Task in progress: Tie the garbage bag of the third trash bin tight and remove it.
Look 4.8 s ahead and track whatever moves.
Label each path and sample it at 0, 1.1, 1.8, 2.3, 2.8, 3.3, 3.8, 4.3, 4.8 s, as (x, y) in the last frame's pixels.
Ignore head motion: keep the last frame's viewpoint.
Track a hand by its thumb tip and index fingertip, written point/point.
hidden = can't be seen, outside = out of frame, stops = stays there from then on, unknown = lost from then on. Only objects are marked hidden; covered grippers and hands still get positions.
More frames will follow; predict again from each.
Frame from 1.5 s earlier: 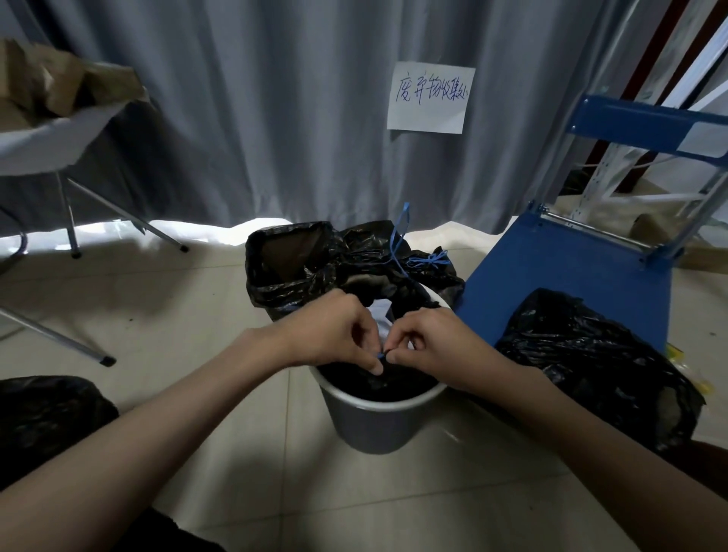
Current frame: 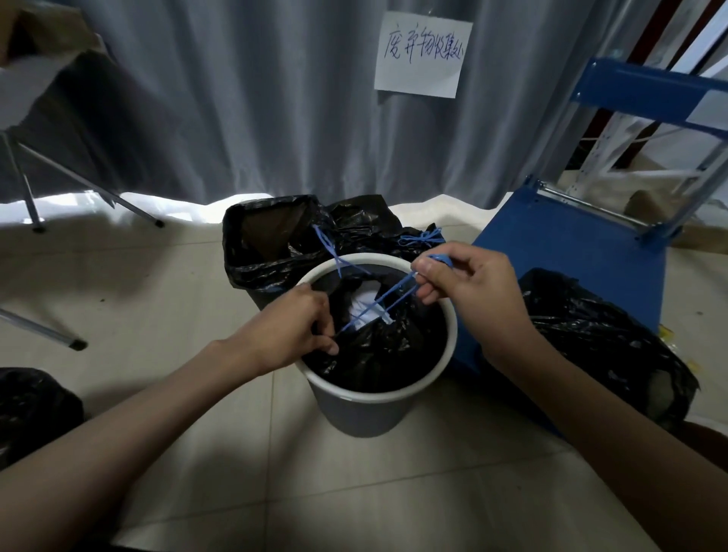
filled black garbage bag with blue drawstring: (381, 339) (360, 347) (360, 348) (376, 332) (353, 332) (365, 324) (372, 330) stops
left hand: (339, 354)/(330, 349) (372, 294)/(360, 298) (380, 304)/(374, 283) (341, 332)/(336, 338) (392, 232)/(380, 236) (378, 162)/(382, 186) (431, 217)/(415, 245) (396, 268)/(391, 250) (375, 250)/(365, 249)
right hand: (420, 263)/(414, 266) (384, 344)/(394, 346) (381, 302)/(367, 322) (432, 275)/(404, 291) (372, 325)/(353, 353) (411, 291)/(381, 326) (412, 247)/(392, 268) (408, 246)/(427, 285) (420, 257)/(417, 291)

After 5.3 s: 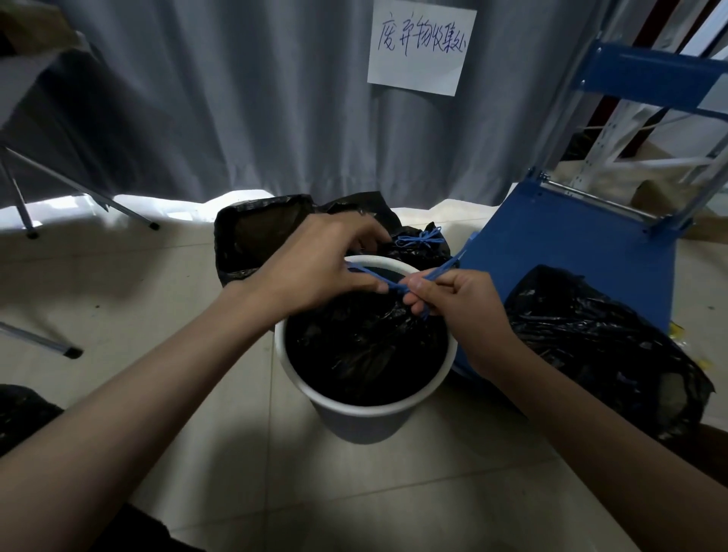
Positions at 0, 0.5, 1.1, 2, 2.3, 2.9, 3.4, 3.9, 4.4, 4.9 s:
filled black garbage bag with blue drawstring: (364, 347) (371, 354) (377, 360) (364, 346) (363, 348) (362, 351) (365, 354) stops
left hand: (392, 290)/(388, 239) (413, 303)/(394, 306) (423, 307)/(424, 303) (393, 280)/(391, 286) (347, 287)/(334, 291) (384, 319)/(359, 297) (362, 322)/(353, 319) (390, 344)/(387, 319) (382, 324)/(376, 290) (385, 320)/(362, 313)
right hand: (413, 278)/(404, 283) (412, 284)/(408, 286) (415, 284)/(415, 309) (411, 268)/(427, 301) (426, 315)/(444, 323) (383, 336)/(408, 328) (380, 329)/(402, 338) (388, 321)/(399, 333) (406, 339)/(403, 351) (407, 349)/(412, 363)

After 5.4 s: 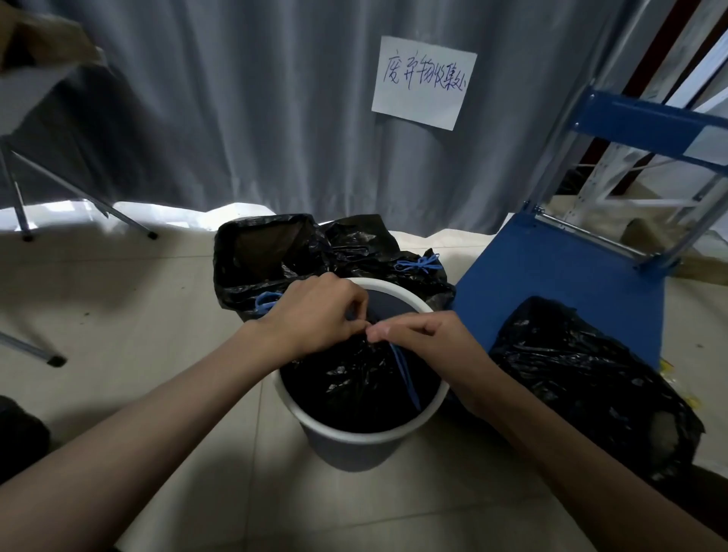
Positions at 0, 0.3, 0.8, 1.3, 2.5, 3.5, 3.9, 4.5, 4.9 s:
left hand: (372, 319)/(360, 315) (372, 311)/(347, 309) (387, 328)/(380, 295) (370, 321)/(360, 321) (393, 349)/(373, 339) (376, 341)/(389, 349) (367, 325)/(376, 336) (353, 321)/(351, 321) (355, 319)/(351, 319)
right hand: (381, 326)/(368, 335) (391, 322)/(372, 315) (395, 307)/(375, 316) (410, 300)/(395, 304) (399, 307)/(396, 330) (400, 323)/(398, 307) (360, 346)/(376, 339) (387, 360)/(393, 363) (384, 361)/(386, 361)

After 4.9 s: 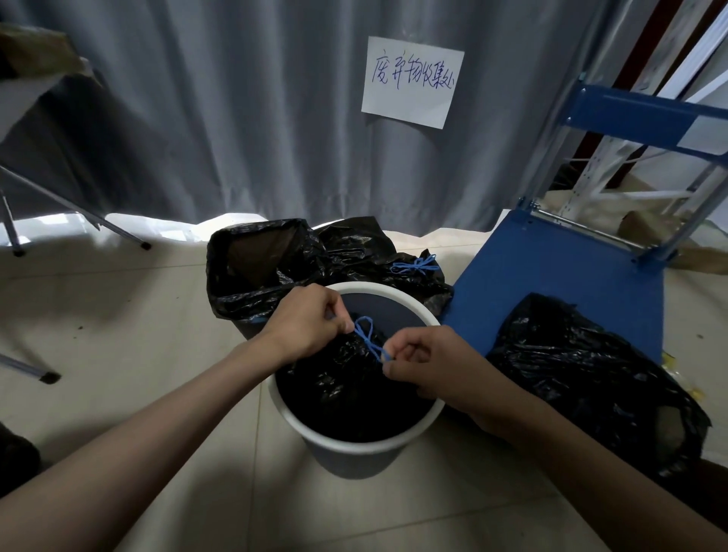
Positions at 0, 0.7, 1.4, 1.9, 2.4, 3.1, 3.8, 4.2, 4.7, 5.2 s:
filled black garbage bag with blue drawstring: (355, 381) (352, 378) (351, 378) (347, 380) (342, 381) (359, 385) (356, 386) (362, 389) (371, 390) (351, 386)
left hand: (351, 324)/(347, 325) (338, 325)/(335, 329) (332, 324)/(333, 327) (339, 323)/(324, 332) (378, 282)/(372, 296) (377, 328)/(371, 326) (384, 337)/(369, 329) (384, 339)/(377, 332) (384, 333)/(395, 338) (361, 351)/(362, 348)
right hand: (382, 368)/(383, 368) (377, 366)/(378, 377) (378, 374)/(382, 386) (370, 308)/(364, 312) (363, 316)/(356, 330) (385, 317)/(380, 327) (382, 311)/(381, 316) (394, 311)/(394, 329) (392, 315)/(394, 317) (369, 350)/(369, 317)

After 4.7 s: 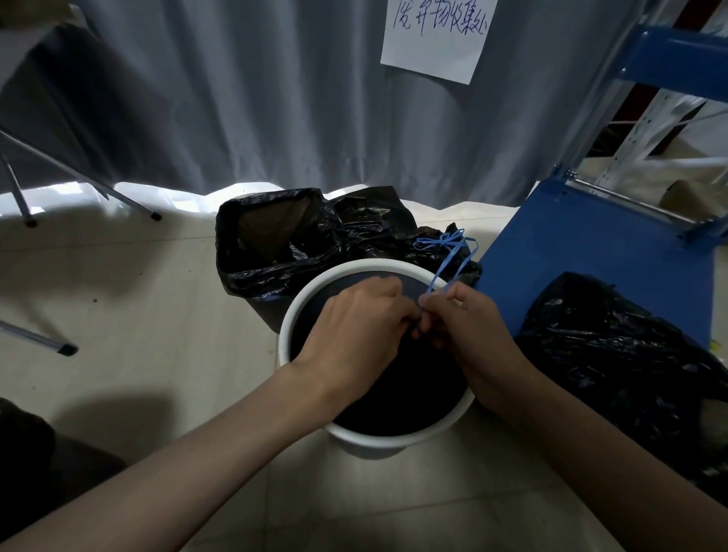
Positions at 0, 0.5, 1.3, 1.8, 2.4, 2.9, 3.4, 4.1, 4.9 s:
filled black garbage bag with blue drawstring: (396, 381) (376, 374) (373, 367) (374, 368) (372, 367) (369, 364) (373, 361) (375, 324) (413, 111)
left hand: (412, 319)/(423, 325) (385, 338)/(386, 335) (383, 312)/(389, 321) (378, 311)/(380, 313) (365, 325)/(371, 320) (353, 299)/(362, 301) (339, 336)/(351, 316) (345, 245)/(360, 251) outside
right hand: (420, 299)/(421, 301) (394, 337)/(394, 302) (392, 321)/(392, 318) (390, 326)/(394, 343) (380, 340)/(395, 348) (368, 367)/(387, 374) (415, 351)/(399, 324) (403, 304)/(407, 304) outside

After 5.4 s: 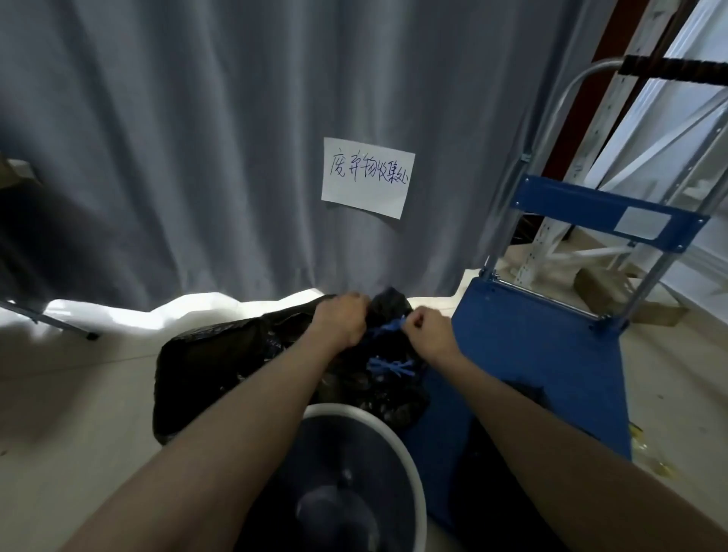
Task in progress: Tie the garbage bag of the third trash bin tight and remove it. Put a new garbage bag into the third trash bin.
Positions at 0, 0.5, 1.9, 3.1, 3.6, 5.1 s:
filled black garbage bag with blue drawstring: (378, 330) (405, 305) (402, 313) stops
loose black garbage bag: (512, 472) (512, 472) outside outside outside outside
left hand: (362, 312)/(365, 306) (406, 345)/(397, 326) (521, 455)/(519, 477) (328, 495)/(306, 509) (342, 449)/(351, 481) (325, 450)/(315, 430)
right hand: (412, 319)/(408, 331) (434, 366)/(432, 351) (534, 515)/(536, 519) (369, 512)/(355, 504) (344, 488)/(354, 483) (357, 467)/(365, 443)

